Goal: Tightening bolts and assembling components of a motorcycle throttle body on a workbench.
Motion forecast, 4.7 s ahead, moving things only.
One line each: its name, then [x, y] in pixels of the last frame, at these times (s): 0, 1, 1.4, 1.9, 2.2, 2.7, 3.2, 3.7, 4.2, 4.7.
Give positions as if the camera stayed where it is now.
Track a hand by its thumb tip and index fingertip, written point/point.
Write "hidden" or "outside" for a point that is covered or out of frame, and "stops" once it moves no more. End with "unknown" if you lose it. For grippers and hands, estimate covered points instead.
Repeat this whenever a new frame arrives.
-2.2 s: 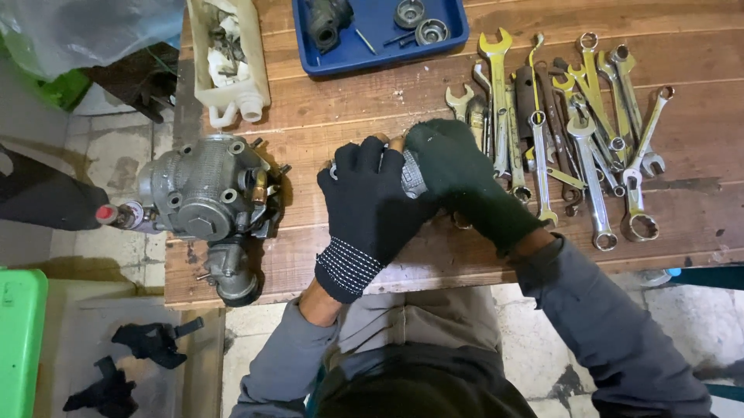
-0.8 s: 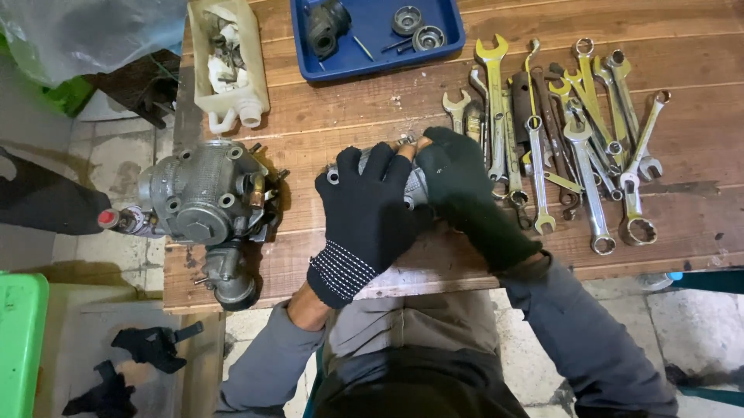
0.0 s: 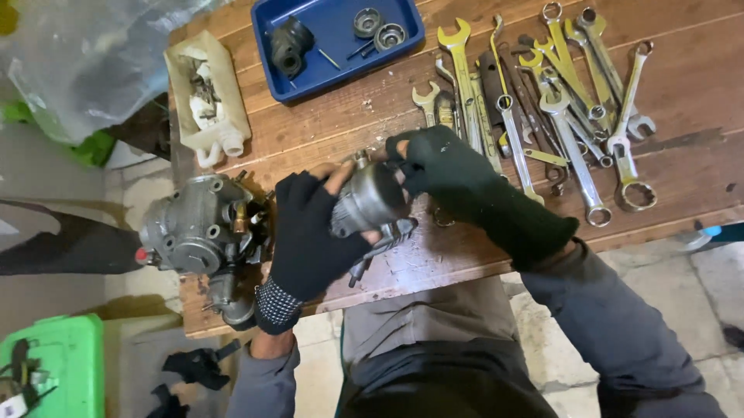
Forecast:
grey metal cylinder head housing: [358, 221] [344, 235] [348, 228] [352, 227] [351, 220] [360, 212] [360, 205] [346, 197] [344, 191] [334, 184]
round domed metal cover: [381, 192] [347, 210] [352, 211] [357, 211] [376, 203] [401, 201] [401, 207] [393, 205] [385, 218] [375, 215]
silver combination wrench: [518, 151] [518, 151] [518, 151] [518, 151] [518, 151] [518, 151] [518, 151] [517, 139] [497, 130] [414, 78]
left hand: [384, 237]/[349, 166] [310, 246]/[314, 185] [315, 245]/[318, 183] [322, 244]/[327, 184] [362, 236]/[345, 178] [399, 239]/[370, 168] [391, 262]/[386, 186] [422, 261]/[368, 190] [381, 246]/[370, 206] [387, 251]/[349, 191]
right hand: [394, 189]/[391, 184] [386, 164]/[359, 159] [401, 177]/[371, 165] [414, 196]/[389, 171] [412, 204]/[389, 169] [426, 205]/[400, 187] [449, 226]/[423, 210] [501, 157]/[523, 159] [516, 132]/[511, 139] [407, 118]/[411, 111]

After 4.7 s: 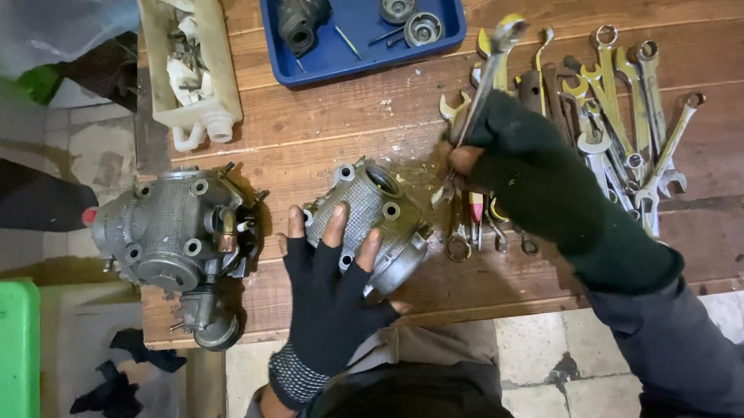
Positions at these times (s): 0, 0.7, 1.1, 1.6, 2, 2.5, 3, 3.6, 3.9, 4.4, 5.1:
round domed metal cover: [401, 264] [400, 266] [399, 264] [398, 265] [400, 270] [401, 273] [401, 274] [401, 278] [394, 281] [402, 271] [419, 237]
silver combination wrench: [474, 110] [419, 154] [453, 102] [451, 107] [424, 167] [431, 168] [431, 158] [435, 179] [486, 148] [477, 190] [503, 206]
left hand: [409, 305]/[375, 233] [407, 287]/[381, 237] [409, 280]/[381, 234] [409, 282]/[380, 235] [409, 284]/[383, 239] [412, 287]/[384, 239] [411, 288]/[385, 239] [413, 290]/[387, 240] [400, 320]/[377, 245] [379, 290]/[355, 242] [397, 296]/[363, 223]
right hand: [461, 160]/[467, 153] [410, 194]/[405, 188] [434, 167]/[422, 164] [440, 151]/[426, 153] [419, 204]/[421, 210] [425, 206]/[424, 213] [423, 203]/[414, 211] [426, 220]/[428, 233] [452, 193]/[444, 209] [456, 212]/[450, 209] [487, 241]/[472, 212]

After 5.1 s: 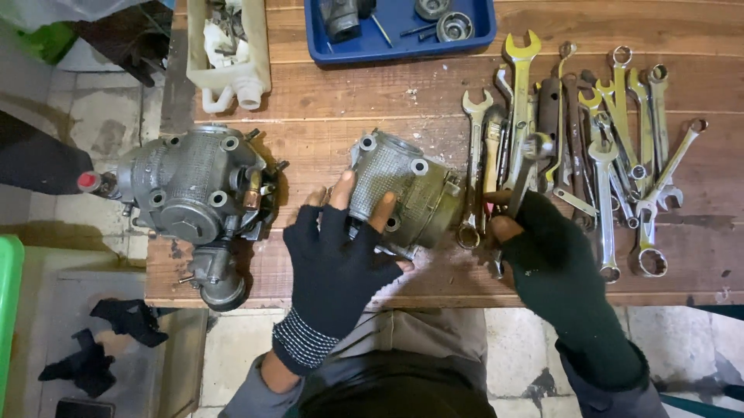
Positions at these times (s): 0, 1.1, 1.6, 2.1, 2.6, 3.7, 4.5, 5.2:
round domed metal cover: [442, 211] [451, 199] [452, 203] [448, 208] [451, 208] [449, 198] stops
silver combination wrench: [518, 195] [531, 253] [559, 311] [463, 344] [469, 326] [509, 213] [590, 174] [591, 174]
left hand: [415, 265]/[389, 193] [415, 237]/[415, 175] [448, 216]/[452, 152] [453, 199]/[455, 178] [455, 195]/[458, 176] [439, 237]/[439, 177] [441, 229]/[443, 174] [442, 229]/[441, 176]
right hand: [502, 226]/[488, 200] [520, 260]/[513, 247] [539, 296]/[522, 276] [449, 337]/[445, 329] [455, 311]/[457, 309] [516, 219]/[501, 200] [586, 155]/[601, 148] [583, 208]/[579, 194]

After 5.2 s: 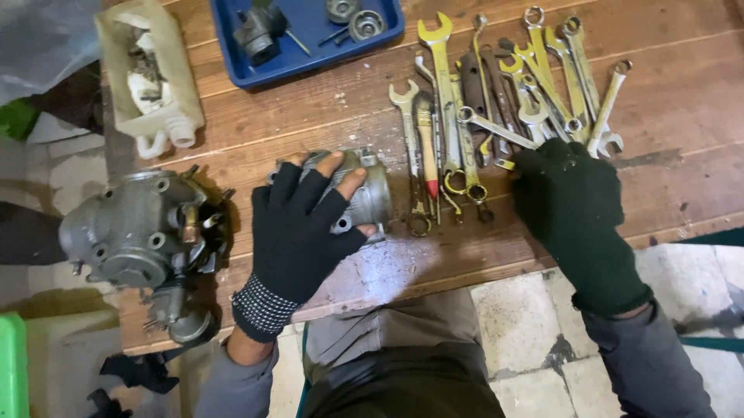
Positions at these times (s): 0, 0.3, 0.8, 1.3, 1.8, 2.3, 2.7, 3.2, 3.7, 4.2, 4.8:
grey metal cylinder head housing: [325, 197] [321, 199] [320, 198] [320, 197] [320, 200] [319, 202] [322, 200] [316, 198] stops
small flat metal strip: [511, 167] [486, 179] [436, 200] [377, 226] [367, 216] [372, 220] [375, 220] [502, 178] [505, 185] stops
left hand: [376, 223]/[359, 173] [371, 227]/[359, 173] [367, 227]/[363, 168] [366, 225]/[362, 168] [358, 235]/[362, 177] [360, 232]/[368, 176] [367, 235]/[372, 174] [368, 237]/[362, 178] [361, 231]/[349, 171] [352, 226]/[347, 172] [357, 230]/[346, 170]
right hand: [520, 173]/[513, 160] [514, 167]/[515, 163] [432, 236]/[431, 226] [391, 247]/[385, 247] [363, 236]/[374, 255] [370, 252]/[381, 262] [375, 249]/[393, 253] [508, 175]/[519, 173] [353, 204]/[355, 194] [353, 200]/[364, 198] [401, 209]/[390, 192]

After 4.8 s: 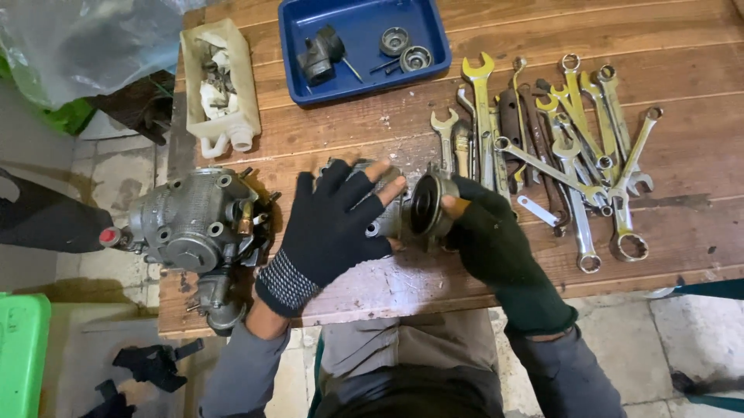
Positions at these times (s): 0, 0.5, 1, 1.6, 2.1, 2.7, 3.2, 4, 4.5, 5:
grey metal cylinder head housing: [363, 203] [360, 200] [350, 181] [347, 170] [338, 164] stops
round domed metal cover: [432, 206] [434, 186] [437, 191] [440, 196] [438, 210] [410, 245] [405, 240] [399, 277] [396, 271] [394, 265]
left hand: [398, 239]/[398, 180] [367, 234]/[406, 214] [382, 224]/[397, 194] [368, 221]/[380, 183] [364, 231]/[328, 189] [427, 276]/[382, 212] [419, 263]/[379, 206] [406, 275]/[390, 246] [378, 278]/[382, 280] unknown
right hand: [443, 222]/[441, 201] [421, 191]/[438, 172] [461, 188]/[437, 170] [459, 182]/[442, 170] [448, 196]/[441, 179] [424, 256]/[412, 234] [428, 260]/[433, 225] [589, 6]/outside outside outside

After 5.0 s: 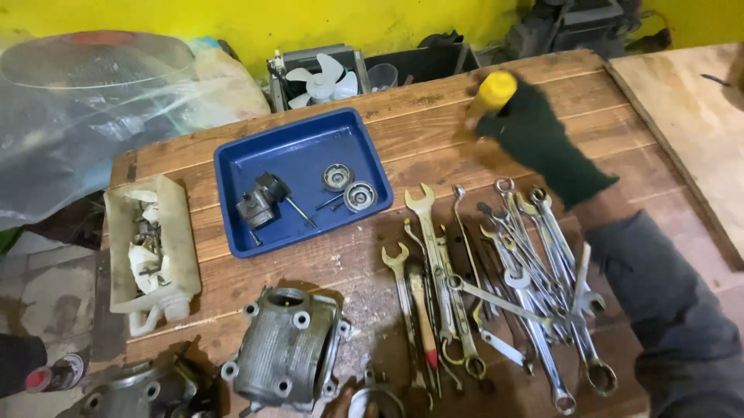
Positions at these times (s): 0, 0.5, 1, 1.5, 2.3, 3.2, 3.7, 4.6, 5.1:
round domed metal cover: outside outside [375, 387] stops
yellow flip-cap bottle: [488, 100] [399, 367] outside outside [447, 371] [539, 120] [537, 125] [514, 141] [514, 141]
right hand: [471, 129]/[477, 90] [406, 364]/[394, 296] outside/[366, 357] outside/[398, 349] [436, 373]/[436, 291] [515, 118]/[565, 79] [526, 122]/[572, 96] [543, 125]/[565, 86] unknown

